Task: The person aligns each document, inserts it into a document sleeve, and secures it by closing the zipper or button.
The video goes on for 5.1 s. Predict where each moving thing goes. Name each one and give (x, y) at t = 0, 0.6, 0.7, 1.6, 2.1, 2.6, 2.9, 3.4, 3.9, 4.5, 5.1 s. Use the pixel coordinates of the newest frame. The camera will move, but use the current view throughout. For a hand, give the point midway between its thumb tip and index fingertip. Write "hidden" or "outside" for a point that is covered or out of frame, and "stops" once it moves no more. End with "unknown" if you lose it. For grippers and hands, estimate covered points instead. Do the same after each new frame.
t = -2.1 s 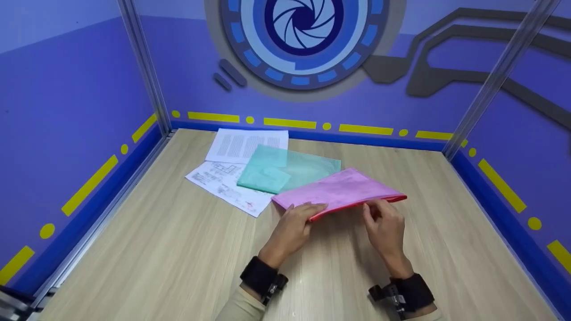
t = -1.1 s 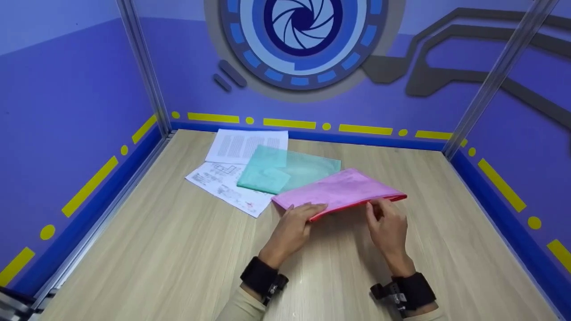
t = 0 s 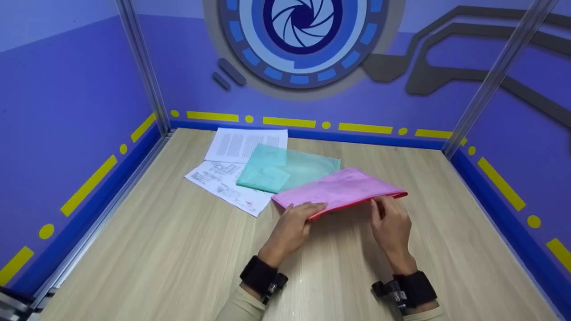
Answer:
left hand: (321, 214) (321, 214) (321, 214) (315, 213) (310, 207) (307, 203) (306, 202) (302, 200) (300, 198) (297, 197) (294, 195)
right hand: (375, 205) (380, 202) (382, 202) (392, 200) (394, 201) (396, 202) (397, 201) (399, 201) (400, 201) (400, 200) (410, 200)

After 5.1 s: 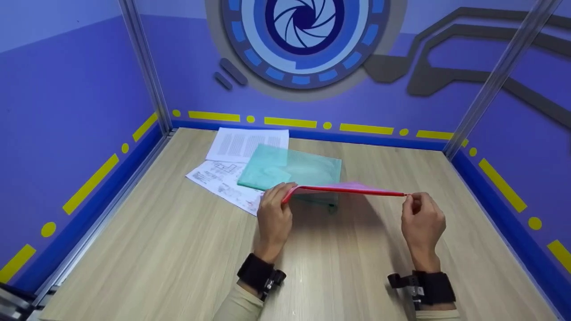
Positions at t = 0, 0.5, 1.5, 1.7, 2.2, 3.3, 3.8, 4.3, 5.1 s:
pink zipper document sleeve: (344, 187) (344, 188) (344, 196) (344, 194) (342, 179) (357, 162) (361, 159) (380, 164) (380, 184)
left hand: (295, 195) (291, 193) (304, 196) (291, 186) (275, 184) (305, 202) (318, 196) (356, 179) (361, 212)
right hand: (411, 200) (412, 199) (372, 205) (376, 203) (377, 204) (381, 197) (391, 193) (411, 183) unknown

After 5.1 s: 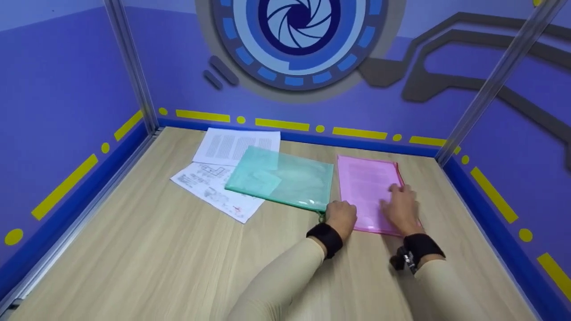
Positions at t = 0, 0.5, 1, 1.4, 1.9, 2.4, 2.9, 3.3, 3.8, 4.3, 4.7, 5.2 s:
green zipper document sleeve: (282, 177) (282, 177) (282, 177) (282, 177) (282, 177) (286, 196) (285, 197) (293, 195) (315, 185) stops
left hand: (353, 220) (334, 189) (293, 192) (293, 194) (293, 214) (292, 226) (286, 222) (295, 214) (319, 215) (321, 221) stops

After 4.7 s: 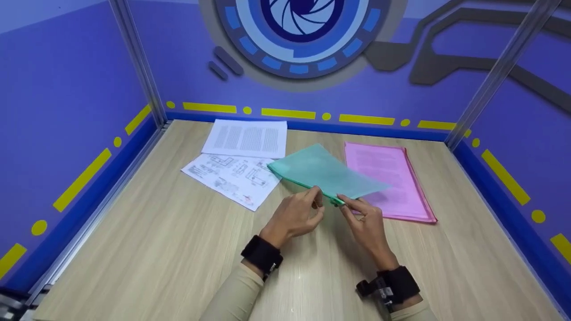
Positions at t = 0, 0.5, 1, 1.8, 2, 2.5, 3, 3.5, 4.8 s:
left hand: (325, 208) (325, 207) (323, 209) (319, 205) (319, 205) (316, 204) (316, 203) stops

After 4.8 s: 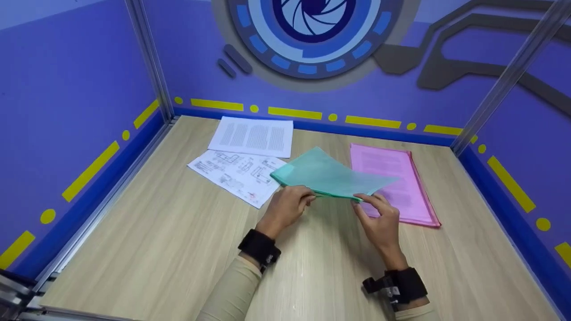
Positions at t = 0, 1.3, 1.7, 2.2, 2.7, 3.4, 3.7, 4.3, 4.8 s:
green zipper document sleeve: (328, 176) (328, 177) (328, 177) (331, 178) (331, 179) (336, 178) (338, 178) stops
left hand: (317, 201) (314, 199) (314, 199) (314, 199) (314, 199) (313, 199) (313, 198) (311, 198) (307, 195)
right hand: (357, 202) (365, 199) (368, 199) (375, 199) (374, 197) (383, 195) (386, 194) (391, 193) (393, 193)

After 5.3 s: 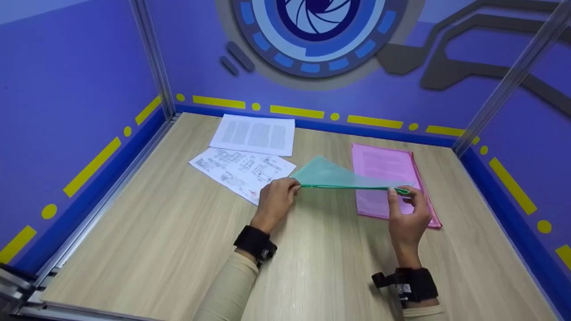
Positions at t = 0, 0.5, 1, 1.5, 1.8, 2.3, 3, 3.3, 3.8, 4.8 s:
green zipper document sleeve: (344, 178) (347, 178) (349, 178) (352, 179) (353, 179) (354, 180) (355, 183) (353, 183) (349, 189) (367, 185)
left hand: (303, 190) (300, 189) (297, 189) (296, 188) (295, 188) (295, 188) (302, 191) (327, 210) (327, 211) (340, 211)
right hand: (398, 193) (405, 192) (410, 192) (417, 191) (419, 191) (421, 192) (411, 192) (402, 194) (388, 197) (358, 203)

